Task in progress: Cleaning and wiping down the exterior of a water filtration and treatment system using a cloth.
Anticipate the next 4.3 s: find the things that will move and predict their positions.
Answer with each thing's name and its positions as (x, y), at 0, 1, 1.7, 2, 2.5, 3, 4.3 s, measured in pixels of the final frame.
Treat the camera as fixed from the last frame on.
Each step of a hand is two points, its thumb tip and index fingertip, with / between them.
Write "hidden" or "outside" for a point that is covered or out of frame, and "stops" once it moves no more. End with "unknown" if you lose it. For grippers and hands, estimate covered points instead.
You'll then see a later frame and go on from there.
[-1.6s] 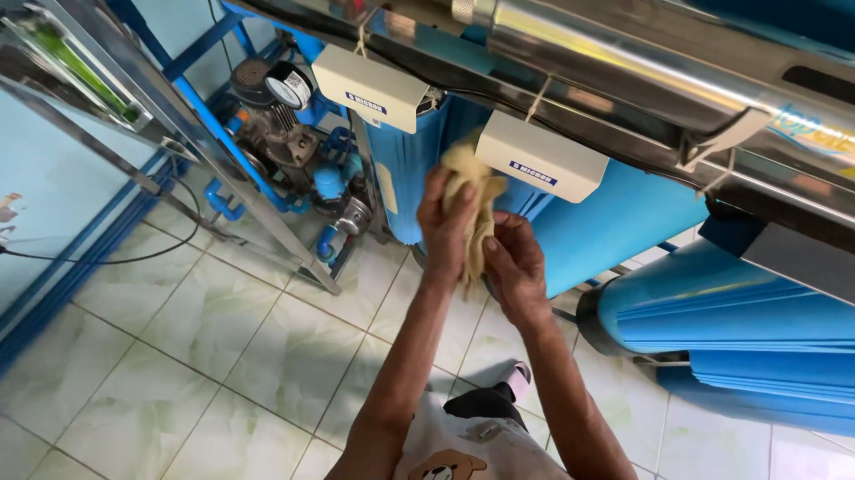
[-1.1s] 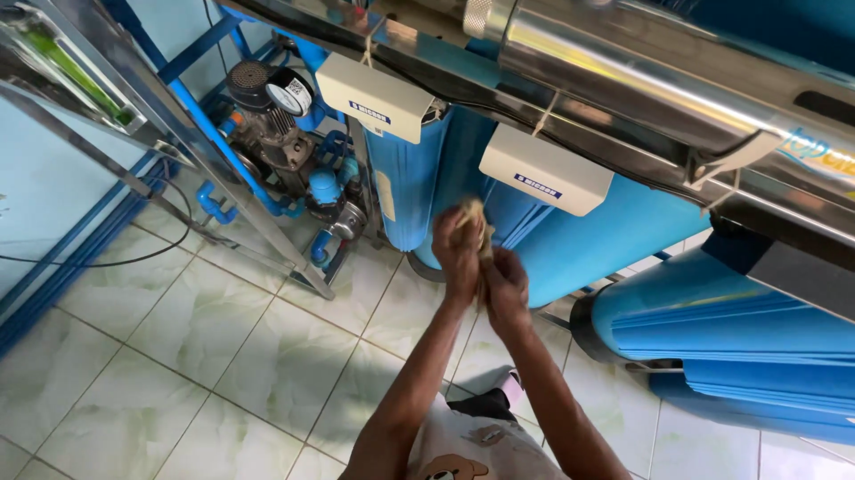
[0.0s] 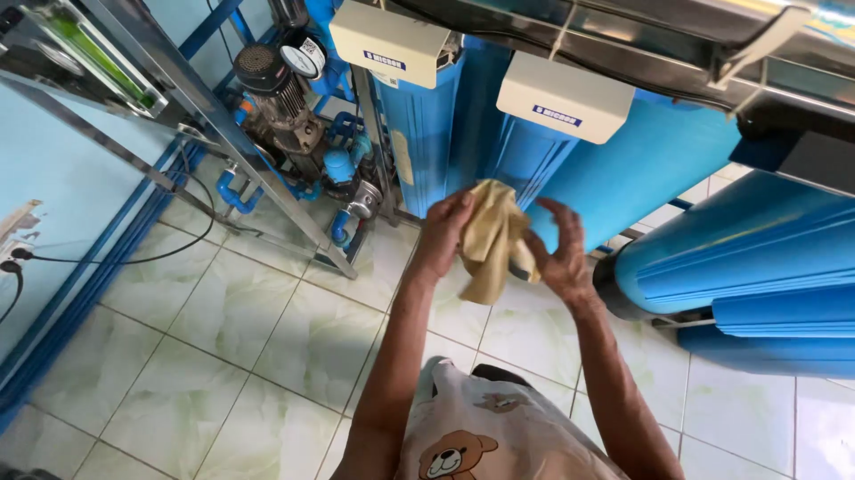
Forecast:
pale yellow cleaning cloth: (493, 237) (509, 271) (498, 222) (497, 176) (492, 175) (474, 189) (514, 180)
left hand: (469, 197)/(486, 195) (490, 234)/(492, 219) (471, 250)/(487, 241) (460, 203)/(473, 185) (440, 215)/(457, 191) (421, 210)/(435, 202) (440, 230)/(447, 223)
right hand: (530, 234)/(546, 202) (528, 297)/(535, 277) (532, 192)/(548, 180) (547, 146)/(574, 145) (531, 159)/(550, 159) (507, 168)/(532, 167) (501, 181)/(523, 169)

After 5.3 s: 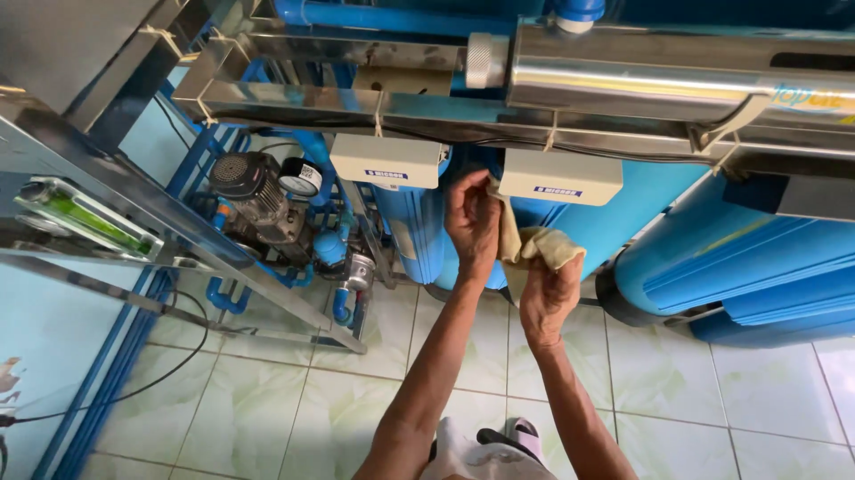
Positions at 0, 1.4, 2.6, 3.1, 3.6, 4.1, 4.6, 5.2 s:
pale yellow cleaning cloth: (529, 243) (529, 257) (545, 240) (546, 227) (551, 225) (551, 225) (551, 227) (543, 231)
left hand: (497, 196)/(480, 178) (509, 200)/(496, 192) (499, 206)/(486, 196) (510, 216)/(500, 208) (520, 212)/(505, 208) (522, 212)/(508, 205) (519, 214)/(506, 208) (514, 216)/(505, 209)
right hand: (537, 258)/(544, 247) (534, 277)/(543, 259) (555, 246)/(563, 233) (540, 230)/(544, 214) (546, 228)/(549, 216) (544, 226)/(549, 213) (547, 227)/(550, 213) (539, 235)/(544, 219)

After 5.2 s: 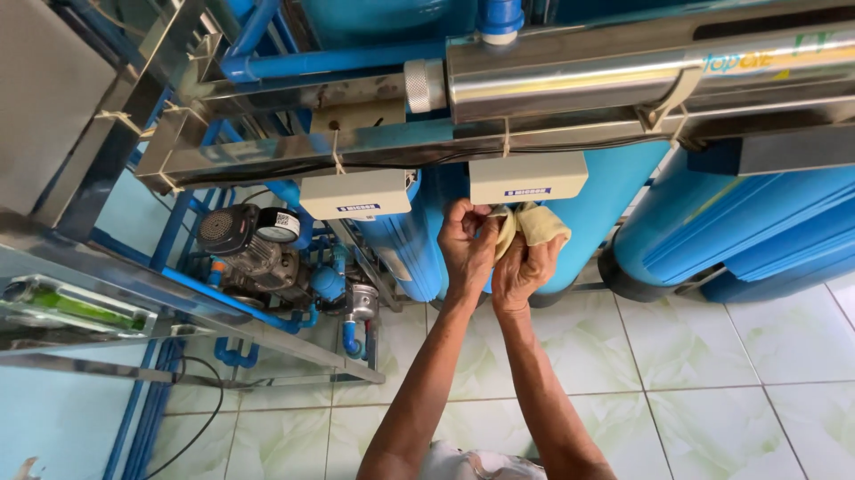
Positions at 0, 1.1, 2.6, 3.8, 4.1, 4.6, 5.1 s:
pale yellow cleaning cloth: (526, 225) (513, 223) (514, 245) (540, 217) (576, 202) (589, 201) (606, 200)
left hand: (496, 215)/(485, 211) (489, 215)/(483, 210) (474, 244)/(468, 240) (527, 232)/(482, 216) (555, 238)/(533, 224) (565, 233)/(563, 217) (565, 236)/(561, 219)
right hand: (523, 229)/(524, 213) (507, 229)/(508, 215) (527, 244)/(531, 231) (563, 214)/(569, 187) (584, 182)/(582, 155) (593, 176)/(592, 159) (616, 199)/(614, 173)

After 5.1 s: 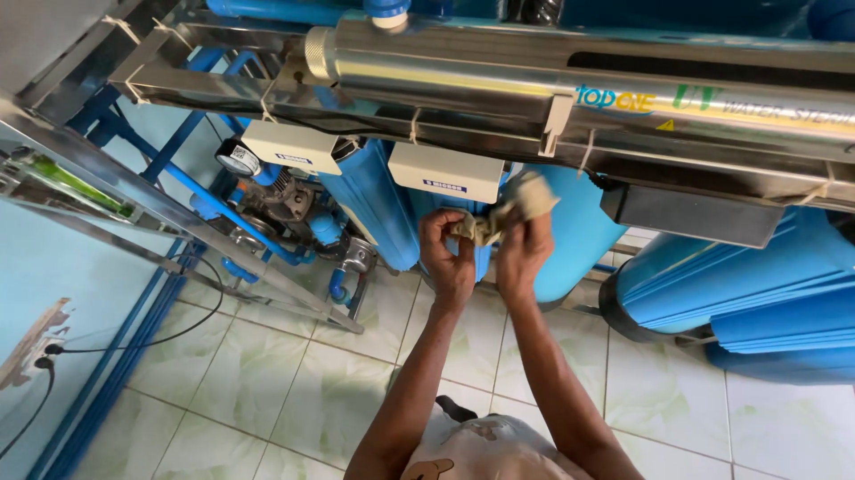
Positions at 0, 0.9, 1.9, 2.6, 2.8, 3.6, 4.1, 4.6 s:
pale yellow cleaning cloth: (508, 211) (496, 219) (489, 241) (467, 219) (455, 240) (424, 221) (421, 212) (443, 212)
left hand: (466, 234)/(459, 215) (473, 247)/(473, 233) (478, 248)/(474, 236) (444, 228)/(448, 216) (439, 246)/(446, 236) (411, 222)/(406, 210) (396, 197)/(379, 161) (427, 197)/(433, 178)
right hand: (517, 213)/(520, 188) (506, 214)/(508, 192) (507, 197)/(496, 187) (471, 237)/(475, 211) (453, 255)/(457, 236) (423, 230)/(421, 217) (419, 241)/(435, 199) (431, 198)/(488, 184)

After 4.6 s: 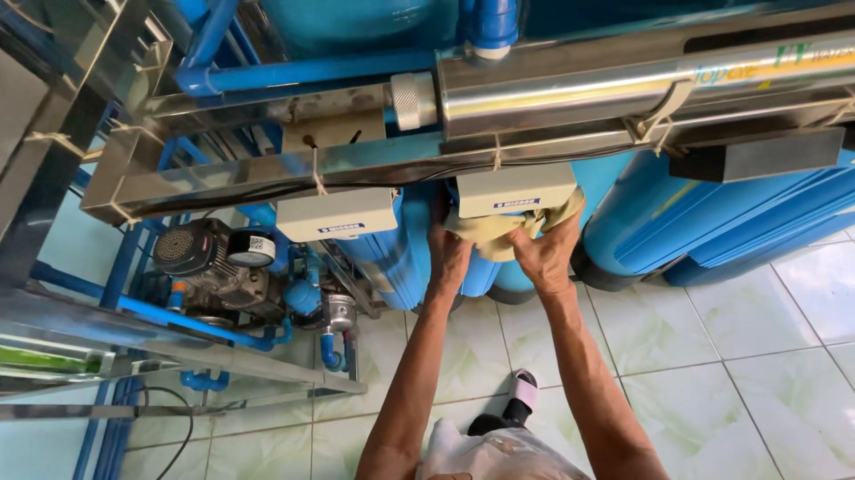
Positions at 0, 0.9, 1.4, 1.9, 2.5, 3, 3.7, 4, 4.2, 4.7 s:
pale yellow cleaning cloth: (508, 229) (509, 223) (495, 220) (480, 246) (459, 224) (473, 259) (484, 261) (497, 245) (491, 241) (506, 265)
left hand: (479, 221)/(468, 199) (497, 219)/(450, 186) (461, 211)/(470, 205) (453, 250)/(440, 245) (448, 241)/(437, 231) (421, 251)/(422, 252) (447, 241)/(441, 236) (470, 219)/(457, 214) (472, 221)/(447, 215) (475, 247)/(457, 238)
right hand: (504, 219)/(556, 184) (528, 208)/(544, 196) (480, 219)/(512, 206) (483, 259)/(488, 238) (449, 254)/(458, 229) (483, 281)/(498, 251) (552, 285)/(551, 258) (560, 284)/(558, 256) (564, 289)/(561, 260) (572, 267)/(568, 247)

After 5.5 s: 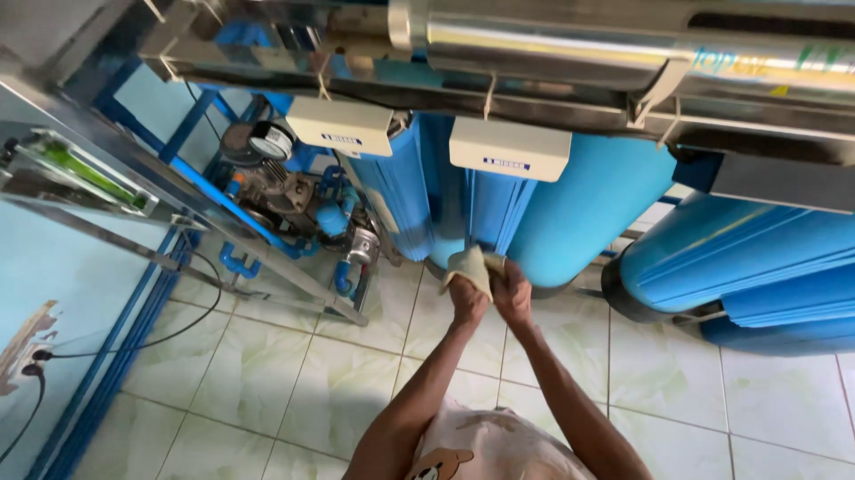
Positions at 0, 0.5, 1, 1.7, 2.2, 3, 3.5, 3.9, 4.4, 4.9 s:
pale yellow cleaning cloth: (473, 268) (462, 193) (432, 246) (401, 218) (400, 218) (407, 181) (411, 193) (394, 231) (394, 213) (395, 191)
left hand: (491, 240)/(485, 226) (493, 197)/(477, 171) (446, 259)/(443, 244) (427, 225)/(424, 207) (432, 239)/(428, 217) (437, 235)/(430, 207) (436, 239)/(426, 211) (420, 251)/(405, 223) (414, 227)/(402, 205) (424, 234)/(413, 211)
right hand: (496, 267)/(498, 255) (475, 214)/(483, 196) (460, 245)/(464, 222) (428, 201)/(430, 170) (438, 201)/(431, 173) (430, 185)/(421, 152) (428, 192)/(416, 168) (403, 235)/(394, 220) (389, 227)/(381, 204) (414, 202)/(415, 180)

